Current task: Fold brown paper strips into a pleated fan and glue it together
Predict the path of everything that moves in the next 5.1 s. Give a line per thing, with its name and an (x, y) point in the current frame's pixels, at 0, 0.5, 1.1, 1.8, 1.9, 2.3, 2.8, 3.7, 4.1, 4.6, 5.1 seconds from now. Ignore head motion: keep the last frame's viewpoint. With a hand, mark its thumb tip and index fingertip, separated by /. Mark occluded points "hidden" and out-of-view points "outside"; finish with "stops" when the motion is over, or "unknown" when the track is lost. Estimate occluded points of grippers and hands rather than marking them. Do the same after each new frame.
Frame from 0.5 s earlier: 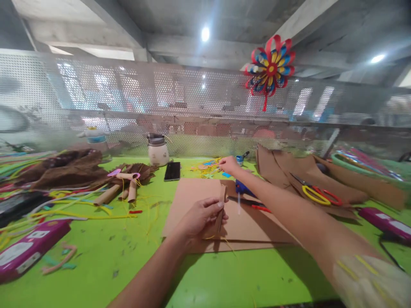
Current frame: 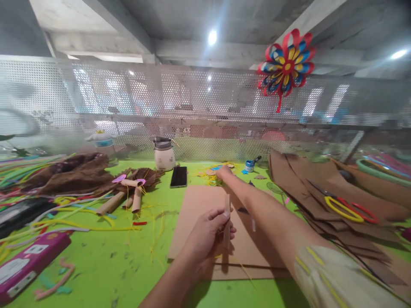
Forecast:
pleated brown paper fan: (227, 221) (226, 220) (222, 222) (229, 227) (230, 228) (234, 232) (235, 230) (232, 229) (232, 229) (231, 228) (234, 225)
thin yellow string: hidden (225, 162) (228, 138) outside outside (276, 302) (272, 300) (268, 294) (267, 294) (268, 294) outside
left hand: (230, 213)/(230, 214) (232, 213)/(231, 217) (227, 214)/(227, 219) (233, 224)/(232, 225) (234, 226)/(233, 227) (237, 226)/(243, 230) (238, 225)/(242, 234) (236, 223)/(238, 229) (237, 223)/(239, 229) (236, 222)/(237, 228) (236, 221)/(240, 221)

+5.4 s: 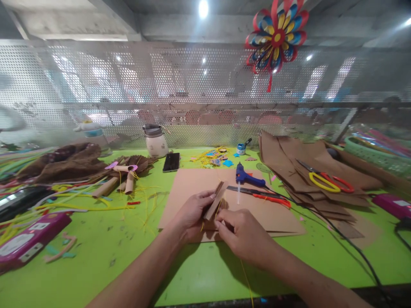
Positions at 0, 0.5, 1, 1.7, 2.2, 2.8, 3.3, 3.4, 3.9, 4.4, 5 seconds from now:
pleated brown paper fan: (215, 201) (214, 196) (213, 195) (212, 195) (213, 195) (210, 194) (214, 195) (215, 195) (220, 199) (228, 200) (228, 197)
thin yellow string: (243, 266) (247, 280) (249, 286) (250, 287) (250, 289) (205, 224) (232, 241) (232, 241) (242, 241) (248, 238) (251, 239)
left hand: (218, 198)/(223, 193) (215, 196)/(218, 193) (216, 196)/(218, 193) (215, 195)/(217, 191) (216, 195)/(219, 191) (214, 198)/(216, 189) (216, 196)/(217, 189) (217, 195)/(217, 190) (222, 193)/(226, 193) (235, 202)/(239, 204) (227, 198)/(236, 202)
right hand: (219, 224)/(220, 235) (217, 231)/(220, 242) (213, 235)/(216, 246) (213, 236)/(215, 245) (212, 238)/(213, 248) (204, 268)/(213, 262) (220, 193)/(219, 196) (214, 191)/(214, 198) (218, 183)/(223, 190) (225, 189)/(233, 196) (230, 181)/(232, 194)

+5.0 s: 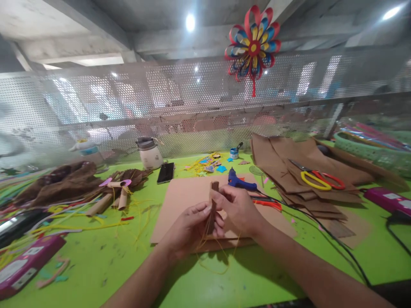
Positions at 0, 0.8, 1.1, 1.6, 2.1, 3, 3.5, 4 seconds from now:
pleated brown paper fan: (213, 208) (186, 190) (185, 192) (200, 200) (211, 209) (214, 208) (214, 209) (212, 212)
thin yellow string: (235, 250) (191, 225) (191, 229) (193, 230) (206, 229) (205, 266) (206, 265) (213, 215)
left hand: (213, 209)/(221, 213) (184, 190)/(192, 187) (185, 190)/(190, 189) (199, 200)/(206, 200) (212, 209)/(217, 211) (219, 209)/(219, 221) (215, 208)/(219, 218) (214, 207)/(216, 215)
right hand: (213, 192)/(217, 205) (187, 239)/(191, 248) (191, 251)/(196, 275) (216, 197)/(215, 190) (218, 194)/(220, 178) (218, 201)/(215, 186) stops

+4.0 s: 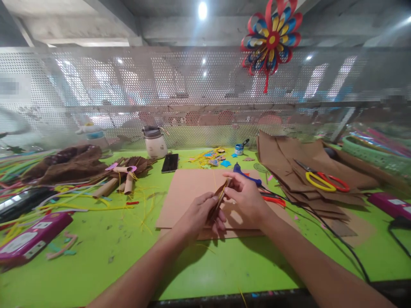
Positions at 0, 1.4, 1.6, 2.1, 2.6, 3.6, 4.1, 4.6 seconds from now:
pleated brown paper fan: (219, 201) (209, 187) (206, 184) (200, 179) (211, 201) (207, 189) (208, 189) (181, 164)
thin yellow string: (219, 204) (211, 178) (208, 178) (200, 172) (244, 208) (210, 185) (212, 184) (196, 210)
left hand: (221, 196)/(222, 204) (206, 193)/(215, 196) (204, 191)/(213, 195) (198, 189)/(207, 191) (196, 209)/(204, 216) (199, 197)/(207, 202) (202, 196)/(209, 201) (181, 176)/(188, 172)
right hand: (224, 189)/(222, 175) (231, 176)/(223, 181) (228, 177)/(219, 184) (233, 175)/(224, 180) (243, 191)/(231, 191) (246, 170)/(234, 175) (268, 155)/(261, 156) (235, 177)/(227, 180)

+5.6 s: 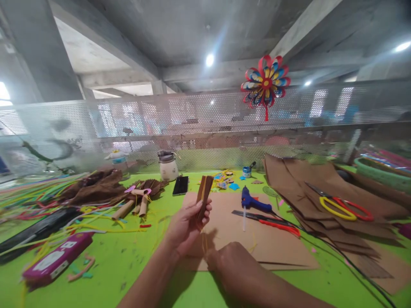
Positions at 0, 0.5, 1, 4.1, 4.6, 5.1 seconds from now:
pleated brown paper fan: (202, 200) (207, 208) (214, 214) (212, 209) (215, 214) (215, 211)
thin yellow string: (204, 240) (209, 202) (214, 210) (213, 207) (216, 210) (216, 206)
blue hot glue gun: (251, 202) (251, 202) (251, 202) (251, 202) (249, 199) (250, 192)
left hand: (203, 204)/(209, 201) (211, 210)/(216, 210) (223, 216)/(225, 222) (215, 215)/(220, 211) (220, 220)/(224, 217) (218, 219)/(222, 216)
right hand: (220, 269)/(217, 271) (232, 218)/(226, 217) (224, 218)/(219, 205) unknown

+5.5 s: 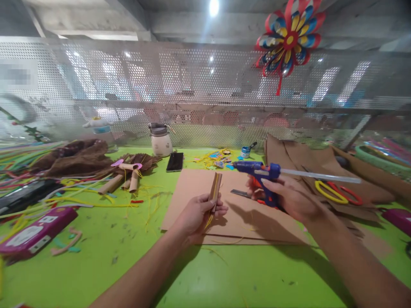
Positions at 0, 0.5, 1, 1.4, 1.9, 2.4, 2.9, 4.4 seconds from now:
blue hot glue gun: (262, 174) (257, 187) (265, 180) (266, 181) (264, 182) (265, 181) (264, 184) (267, 179)
left hand: (217, 202)/(222, 199) (221, 201)/(224, 201) (224, 200)/(229, 201) stops
right hand: (264, 184)/(253, 183) (260, 195)/(253, 206) (267, 188)/(258, 198) (268, 188)/(259, 197) (266, 188)/(261, 202) (267, 188)/(261, 200) (266, 192)/(264, 209) (267, 186)/(260, 198)

